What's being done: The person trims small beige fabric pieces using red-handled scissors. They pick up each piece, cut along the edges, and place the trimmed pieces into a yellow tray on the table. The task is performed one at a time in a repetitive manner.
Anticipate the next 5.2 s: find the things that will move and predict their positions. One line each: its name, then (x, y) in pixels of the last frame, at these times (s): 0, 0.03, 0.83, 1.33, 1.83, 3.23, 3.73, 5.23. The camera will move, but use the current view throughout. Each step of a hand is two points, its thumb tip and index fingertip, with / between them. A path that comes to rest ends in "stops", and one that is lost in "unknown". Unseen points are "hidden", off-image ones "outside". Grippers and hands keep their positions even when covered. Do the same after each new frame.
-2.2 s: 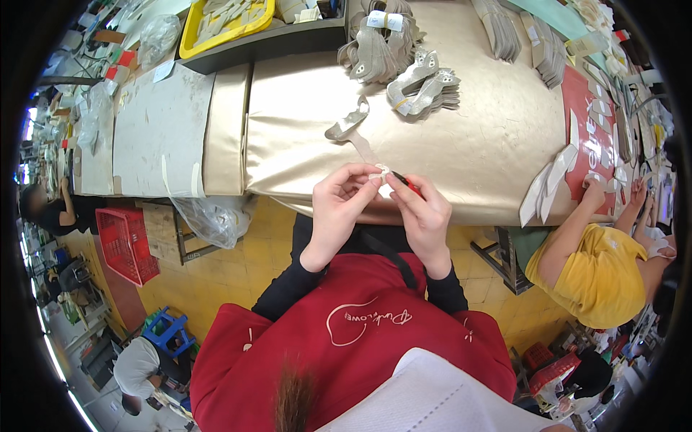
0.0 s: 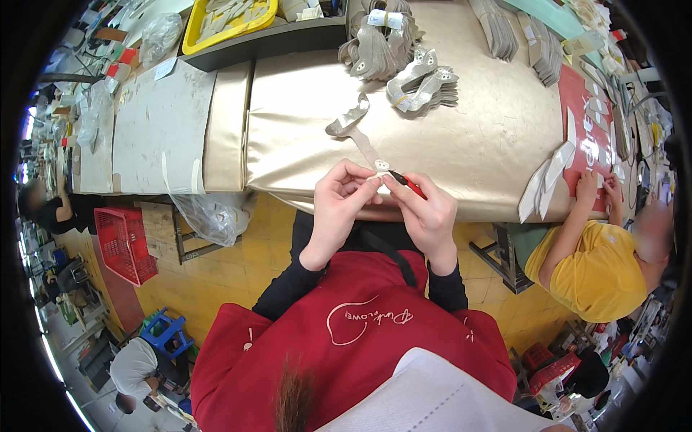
red-handled thread snips: (408, 184) (409, 182) (410, 164) (405, 174) (412, 189) (421, 187) (402, 184) (445, 171)
small cream perforated fabric tab: (379, 179) (380, 179) (370, 174) (368, 171) (371, 172) (382, 168) (379, 174) hidden
left hand: (375, 181)/(371, 176) (376, 182)/(372, 176) (372, 179)/(372, 169) (370, 175)/(373, 162) (367, 173)/(367, 163) (378, 183)/(378, 165) (380, 186)/(366, 142) (347, 169)/(352, 164)
right hand: (399, 195)/(386, 174) (400, 195)/(388, 174) (403, 183)/(398, 163) (403, 185)/(399, 164) (399, 190)/(400, 161) (404, 190)/(414, 157) (398, 191)/(394, 171) (434, 169)/(441, 146)

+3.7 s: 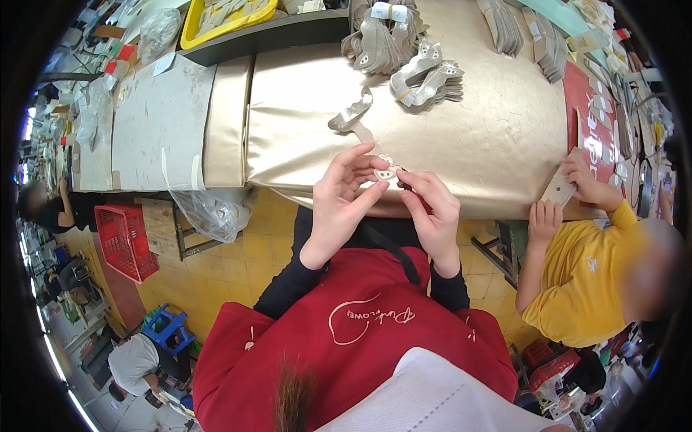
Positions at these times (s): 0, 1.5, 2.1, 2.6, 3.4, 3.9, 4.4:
red-handled thread snips: (407, 185) (450, 171) (418, 175) (406, 173) stops
small cream perforated fabric tab: (384, 174) hidden (309, 152) stops
left hand: (385, 186)/(370, 141) (350, 168)/(356, 163) (373, 166)/(375, 153) (383, 166)/(384, 153) (384, 168)/(384, 161) (385, 166)/(382, 159) (385, 165)/(384, 154)
right hand: (402, 192)/(398, 171) (439, 168)/(446, 145) (408, 175)/(418, 160) (399, 173)/(404, 166) (395, 173)/(403, 169) (402, 172)/(409, 170) (397, 168)/(406, 167)

